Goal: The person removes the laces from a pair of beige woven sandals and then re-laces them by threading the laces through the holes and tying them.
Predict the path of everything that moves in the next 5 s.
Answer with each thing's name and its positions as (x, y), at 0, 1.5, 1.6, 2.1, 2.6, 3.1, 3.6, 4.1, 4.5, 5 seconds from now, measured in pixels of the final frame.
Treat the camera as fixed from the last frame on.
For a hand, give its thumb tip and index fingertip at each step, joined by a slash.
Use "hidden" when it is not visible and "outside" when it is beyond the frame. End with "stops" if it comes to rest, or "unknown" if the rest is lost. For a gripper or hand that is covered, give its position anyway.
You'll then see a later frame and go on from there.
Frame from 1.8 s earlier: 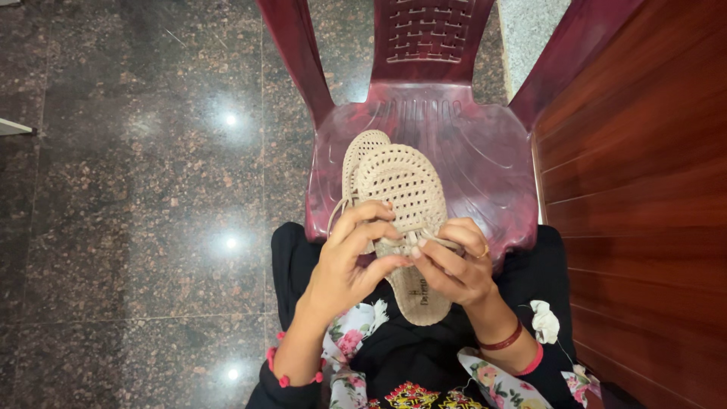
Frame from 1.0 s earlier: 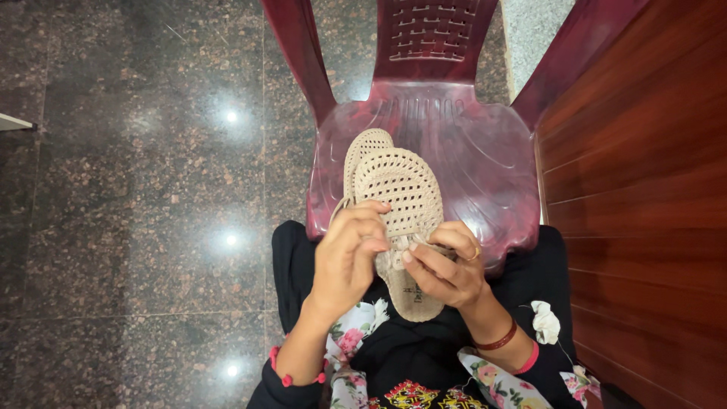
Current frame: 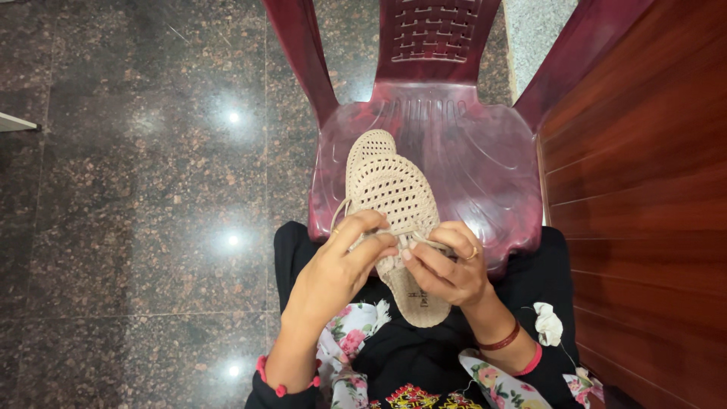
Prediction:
beige sandal lace: (409, 239) (389, 236) (390, 236) (409, 235) (404, 240) (400, 241) (390, 238) (408, 235) (404, 240) (383, 240)
left hand: (393, 255)/(390, 238) (356, 219)/(359, 224) (378, 243)/(370, 227) (377, 261)/(395, 234) (387, 245)/(386, 234) (372, 232)/(377, 235) (352, 224)/(358, 228) (397, 259)/(398, 235) (389, 241)/(387, 230) (349, 224)/(345, 223)

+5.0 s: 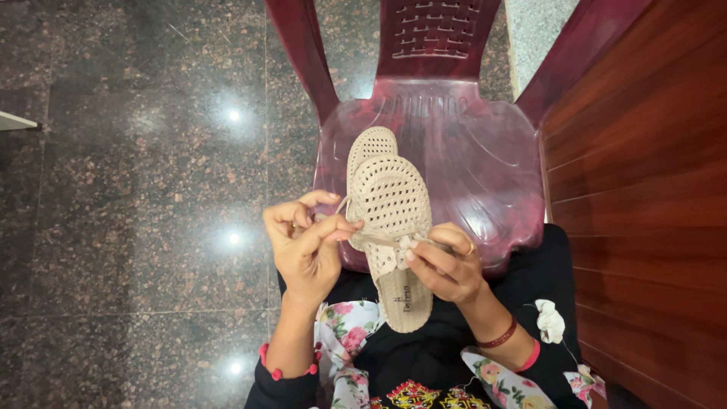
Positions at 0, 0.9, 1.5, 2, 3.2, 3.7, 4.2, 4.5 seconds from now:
beige woven sandal: (398, 241) (401, 240) (399, 239) (413, 214) (401, 220) (397, 225) stops
beige sandal lace: (384, 240) (406, 239) (368, 230) (388, 212) (406, 227) (404, 244) (407, 231) (405, 231)
left hand: (350, 223)/(346, 222) (386, 250)/(394, 235) (298, 219)/(303, 213) (398, 263)/(405, 264) (391, 243)/(402, 223) (395, 247)/(398, 235) (397, 240)/(400, 242) (399, 250)/(404, 243)
right hand: (411, 252)/(407, 253) (411, 253)/(410, 252) (412, 246)/(412, 250) (431, 218)/(427, 218) (417, 230)/(411, 231) (408, 243)/(410, 243) (413, 224)/(413, 211) (408, 226)/(409, 217)

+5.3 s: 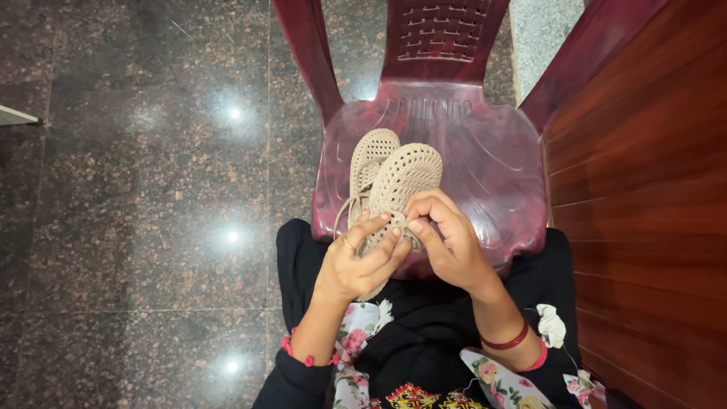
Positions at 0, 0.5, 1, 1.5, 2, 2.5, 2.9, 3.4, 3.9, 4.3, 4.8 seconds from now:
beige woven sandal: (391, 222) (383, 221) (389, 227) (385, 229) (385, 224) (388, 235) (392, 237) (389, 238) (389, 233) (390, 234) (399, 243)
beige sandal lace: (404, 225) (403, 224) (402, 228) (403, 222) (402, 220) (403, 229) (411, 223) (410, 215) (408, 214) (405, 225) (419, 229)
right hand: (413, 223)/(413, 221) (411, 221)/(409, 223) (404, 222)/(408, 217) (416, 215)/(410, 218) (410, 213)/(406, 208) (415, 221)/(404, 216) (418, 207)/(418, 208) (428, 200)/(426, 203) (426, 210)/(417, 198) (415, 221)/(398, 209) (431, 196)/(427, 197)

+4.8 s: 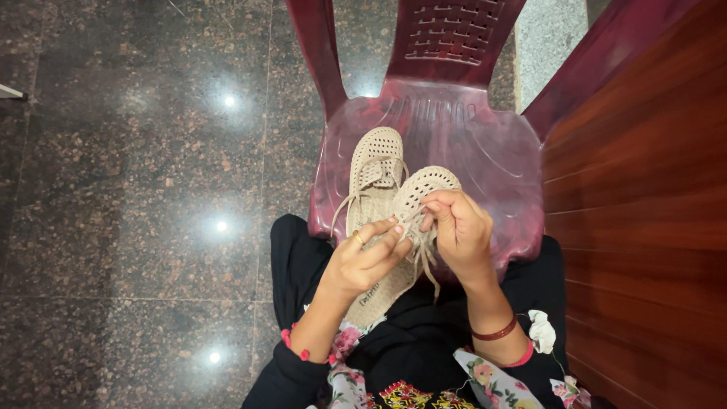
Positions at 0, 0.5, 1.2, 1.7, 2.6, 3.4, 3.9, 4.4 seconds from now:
beige sandal lace: (419, 231) (417, 228) (413, 236) (417, 232) (410, 234) (424, 209) (423, 209) (412, 235)
right hand: (433, 199)/(429, 200) (439, 198)/(433, 187) (420, 226)/(409, 219) (438, 194)/(432, 195) (415, 225)/(403, 207) (448, 186)/(445, 188) (448, 184)/(443, 184) (411, 227)/(406, 218)

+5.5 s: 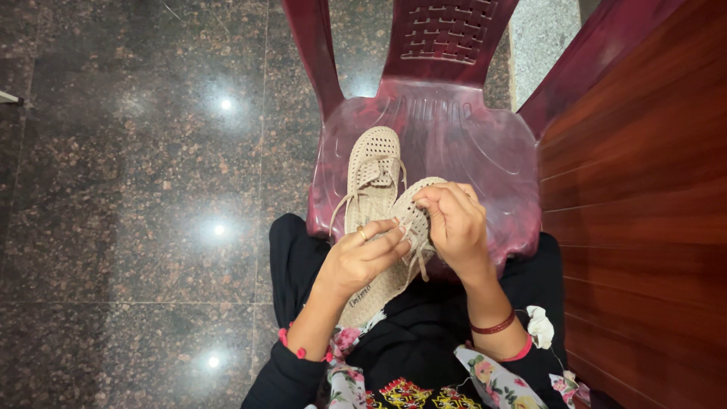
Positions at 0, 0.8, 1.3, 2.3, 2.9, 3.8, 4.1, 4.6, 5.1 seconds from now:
beige woven sandal: (393, 251) (392, 252) (392, 252) (395, 257) (396, 256) (402, 233) (401, 234) (394, 234) (399, 239)
beige sandal lace: (415, 222) (413, 222) (412, 220) (424, 253) (429, 248) (420, 211) (418, 209) (418, 212) (429, 176)
left hand: (396, 254)/(406, 243) (395, 256)/(408, 244) (396, 256)/(409, 242) (389, 257)/(401, 247) (391, 250)/(402, 237) (376, 239)/(387, 222) (377, 235)/(385, 221) (383, 244)/(389, 234) (390, 248)/(404, 233)
right hand: (424, 196)/(423, 197) (424, 193)/(421, 194) (421, 190)/(418, 190) (407, 220)/(403, 216) (407, 174)/(400, 167) (424, 215)/(426, 203) (410, 248)/(427, 201) (407, 263)/(410, 213) (413, 219)/(414, 217)

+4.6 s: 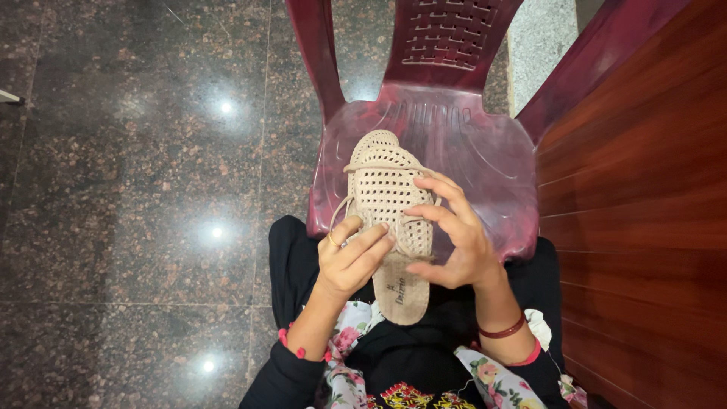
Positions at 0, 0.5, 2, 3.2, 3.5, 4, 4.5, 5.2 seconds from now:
beige woven sandal: (396, 234) (401, 239) (403, 245) (399, 246) (400, 244) (397, 248) (398, 249) (398, 240)
beige sandal lace: (420, 212) (432, 178) (438, 169) (437, 197) (436, 202) (427, 209) (434, 203) (421, 161)
left hand: (385, 244)/(391, 234) (392, 248)/(406, 234) (387, 251)/(403, 244) (381, 244)/(399, 235) stops
right hand: (409, 264)/(413, 214) (415, 220)/(416, 218) (416, 234)/(415, 223) (445, 190)/(444, 186) (413, 240)/(411, 216) (425, 212)/(428, 208) (448, 193)/(446, 192) (411, 219)/(409, 214)

